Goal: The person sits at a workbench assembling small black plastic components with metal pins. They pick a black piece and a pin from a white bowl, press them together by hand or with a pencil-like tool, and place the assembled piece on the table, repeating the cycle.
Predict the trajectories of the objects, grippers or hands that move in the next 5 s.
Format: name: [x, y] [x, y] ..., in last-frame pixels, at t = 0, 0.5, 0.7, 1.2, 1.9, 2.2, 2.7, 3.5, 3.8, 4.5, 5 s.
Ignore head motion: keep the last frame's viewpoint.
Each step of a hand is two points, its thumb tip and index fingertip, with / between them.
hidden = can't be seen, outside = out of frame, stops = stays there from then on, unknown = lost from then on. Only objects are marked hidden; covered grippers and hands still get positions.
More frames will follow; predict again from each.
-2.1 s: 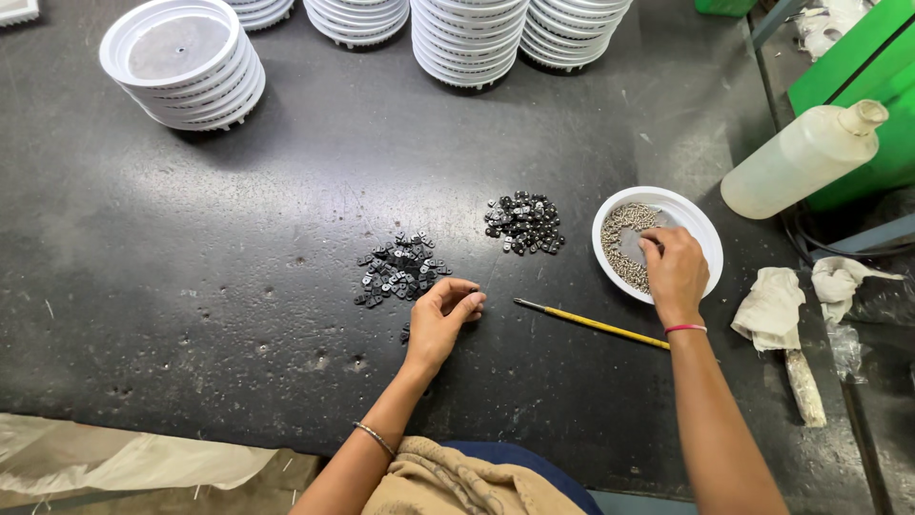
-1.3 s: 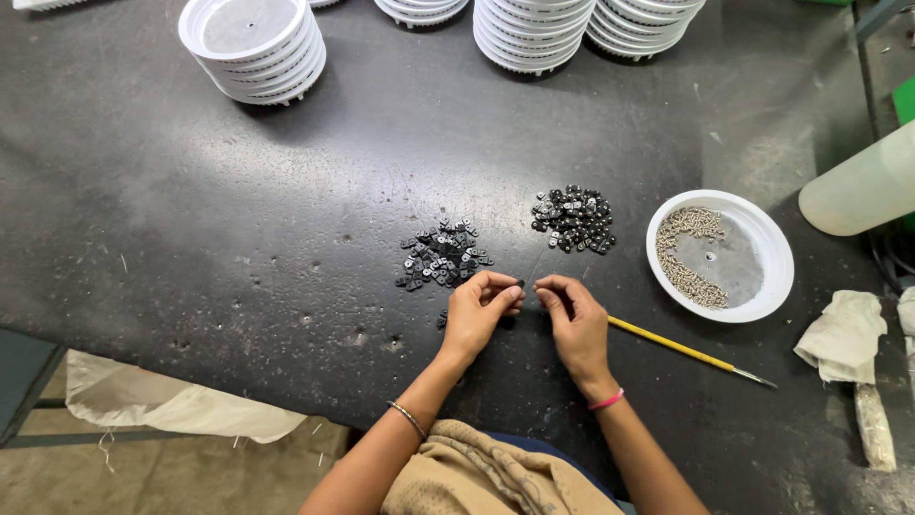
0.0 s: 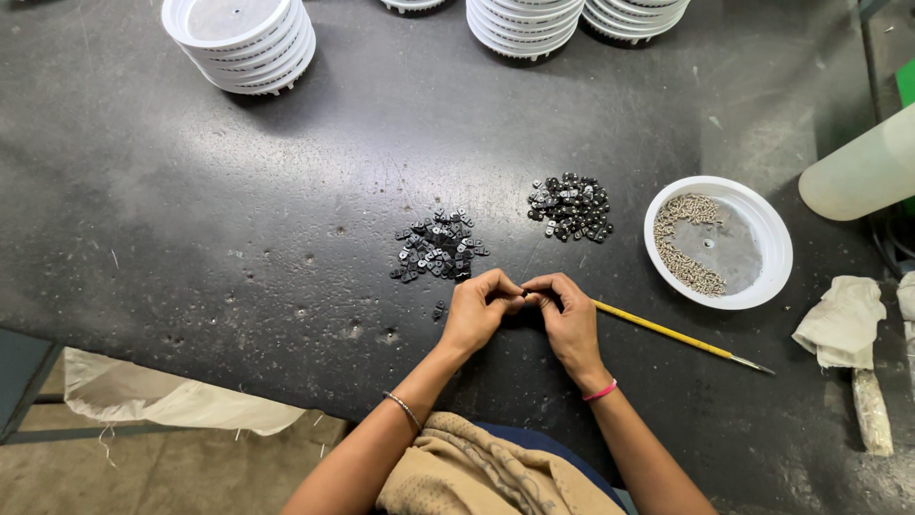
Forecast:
yellow pencil-like tool: [662, 330] [662, 330] [662, 330] [652, 316] [622, 312] [620, 313] [623, 312] [615, 314] stops
small black plastic piece: [523, 293] [525, 288] [524, 278] [505, 262] [503, 271] [501, 277] stops
left hand: [515, 296]/[517, 294] [519, 292]/[517, 291] [518, 282]/[517, 278] [499, 265]/[507, 254] [500, 276]/[503, 266] [500, 282]/[503, 271] stops
right hand: [539, 293]/[529, 286] [534, 290]/[528, 282] [552, 290]/[551, 275] [601, 292]/[603, 283] [559, 295]/[559, 281] [557, 298]/[557, 286] [563, 300]/[559, 292] [556, 297]/[557, 293] stops

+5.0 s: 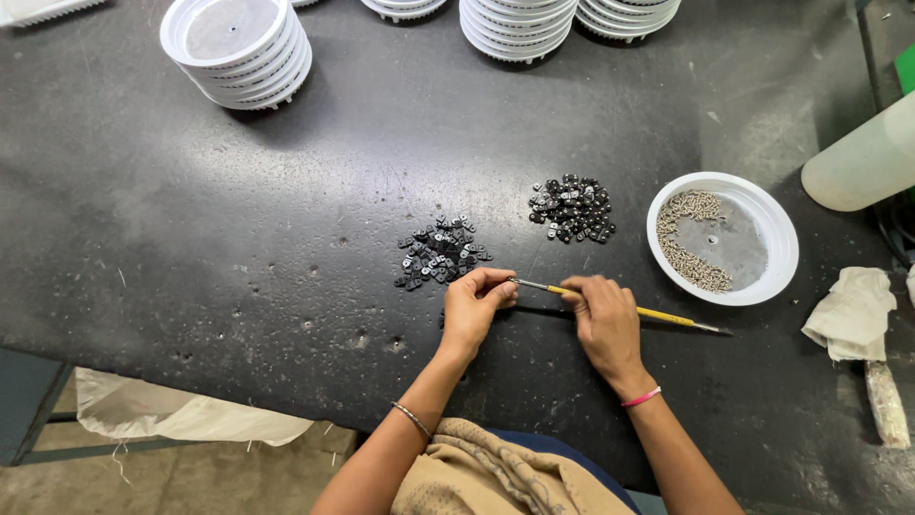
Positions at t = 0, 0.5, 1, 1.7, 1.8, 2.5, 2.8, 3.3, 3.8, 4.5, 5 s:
yellow pencil-like tool: [622, 308] [620, 303] [621, 302] [621, 302] [621, 303] [623, 303] [623, 303] [621, 310] [632, 310] [633, 314] [622, 347]
small black plastic piece: [512, 280] [512, 280] [513, 280] [513, 280] [512, 280] [502, 260] hidden hidden hidden hidden hidden
left hand: [511, 284]/[513, 275] [513, 285]/[515, 276] [513, 285]/[515, 276] [512, 285]/[515, 276] [513, 286]/[515, 277] [504, 264]/[505, 252] [538, 203]/[542, 180] [404, 248]/[402, 241] [450, 299]/[447, 290] [447, 282]/[444, 277] [491, 290]/[490, 286]
right hand: [565, 297]/[570, 290] [566, 299]/[573, 287] [570, 296]/[573, 287] [566, 295]/[570, 289] [563, 300]/[572, 288] [559, 292]/[562, 287] [554, 291]/[559, 285] [555, 296]/[559, 292] [570, 297]/[574, 291] [566, 306]/[572, 299] [737, 270]/[738, 261]

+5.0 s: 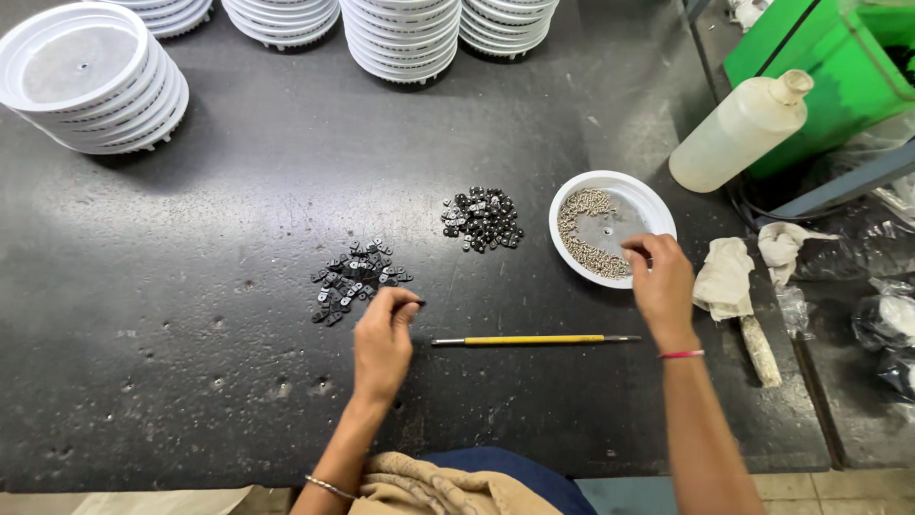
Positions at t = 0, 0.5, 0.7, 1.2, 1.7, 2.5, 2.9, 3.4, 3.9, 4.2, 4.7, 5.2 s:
small black plastic piece: [420, 302] [426, 306] [428, 308] [427, 307] [428, 307] [437, 298] [442, 303] [445, 308] [446, 307] [427, 299] stops
left hand: [410, 304]/[408, 300] [418, 306]/[420, 300] [419, 310]/[421, 305] [418, 307]/[421, 302] [418, 307]/[421, 302] [431, 306]/[431, 297] [436, 308]/[436, 303] [435, 314]/[439, 309] [437, 315]/[437, 308] [424, 308]/[422, 302] [416, 301]/[419, 289] [425, 300]/[423, 293]
right hand: [625, 252]/[625, 244] [605, 258]/[606, 248] [579, 288]/[588, 274] [612, 256]/[614, 248] [605, 259]/[606, 249] [464, 300]/[465, 293] [450, 309]/[453, 301] [454, 305]/[457, 290] [453, 306]/[449, 302] [502, 276]/[503, 265] [599, 253]/[596, 245] [568, 246]/[570, 241]

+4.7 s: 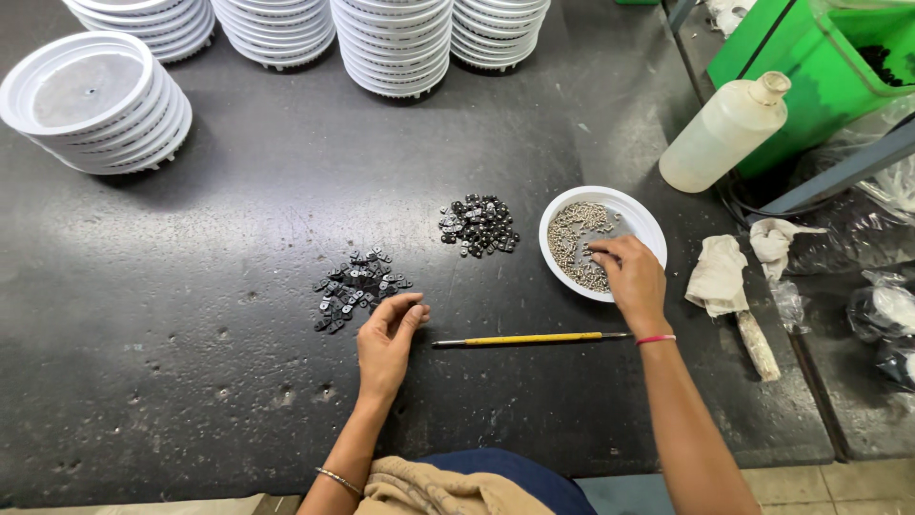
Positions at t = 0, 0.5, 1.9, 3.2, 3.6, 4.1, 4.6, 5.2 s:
yellow pencil-like tool: [533, 339] [533, 339] [533, 339] [535, 319] [524, 318] stops
small black plastic piece: [422, 300] [428, 300] [443, 316] [423, 295] [425, 303] [424, 307] stops
left hand: [417, 309]/[419, 297] [426, 308]/[423, 301] [433, 322]/[434, 318] [419, 302]/[423, 289] [422, 307]/[426, 297] [422, 312]/[424, 302] stops
right hand: [596, 256]/[593, 248] [565, 249]/[566, 244] [452, 315]/[446, 310] [496, 314]/[497, 303] [474, 317]/[474, 304] stops

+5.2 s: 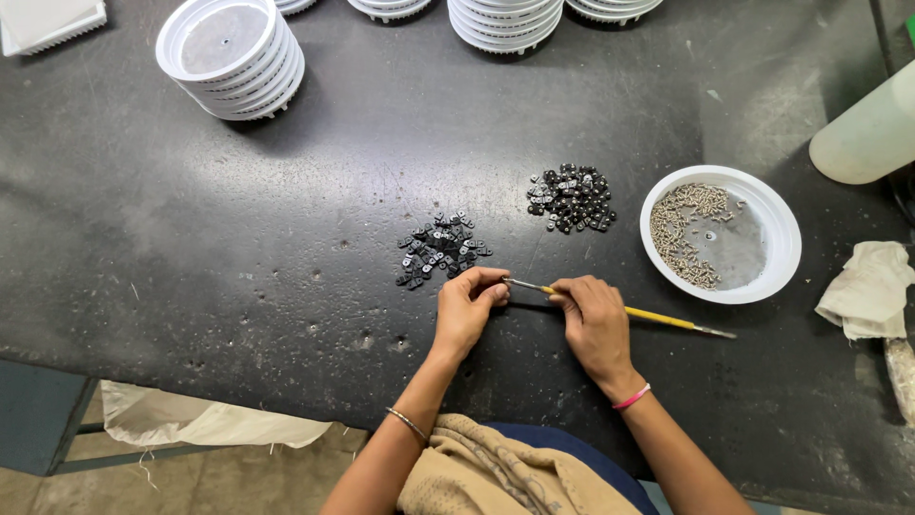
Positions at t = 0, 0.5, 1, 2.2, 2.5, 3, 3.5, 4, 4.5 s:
left hand: [503, 286]/[506, 274] [503, 287]/[508, 274] [504, 286]/[508, 275] [502, 285]/[505, 273] [504, 285]/[507, 274] [504, 285]/[507, 273] [503, 284]/[508, 272] [489, 275]/[498, 264] [518, 199]/[525, 175]

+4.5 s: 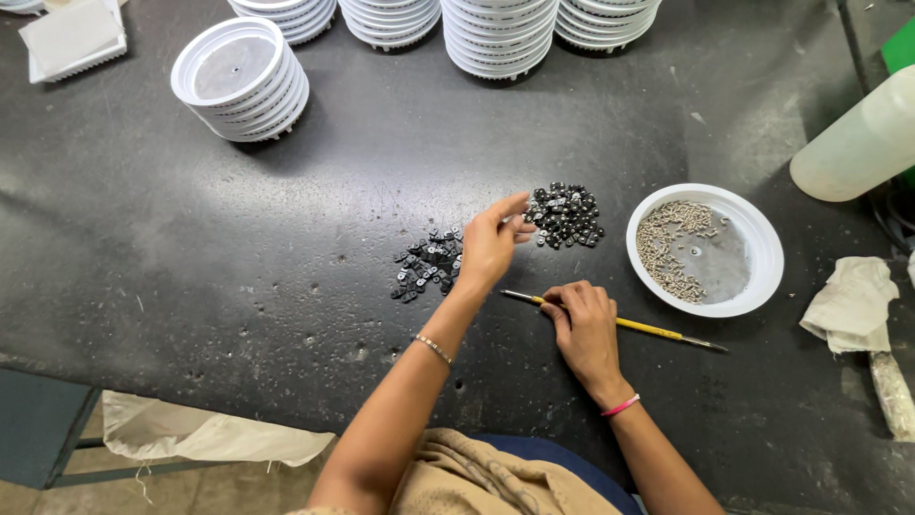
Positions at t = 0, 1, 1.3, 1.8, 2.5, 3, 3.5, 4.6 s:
small black plastic piece: hidden hidden hidden hidden hidden [503, 282] [523, 301] [535, 315]
left hand: [515, 217]/[522, 194] [388, 287]/[385, 283] [411, 283]/[409, 278] [428, 281]/[420, 273] [421, 272]/[416, 272] [494, 282]/[498, 285] [516, 307]/[518, 300] [517, 321]/[525, 313]
right hand: [544, 306]/[548, 298] [551, 308]/[556, 303] [552, 308]/[557, 301] [553, 309]/[556, 301] [698, 262]/[701, 250] [688, 251]/[686, 248] [574, 292]/[570, 285] [542, 319]/[541, 310]

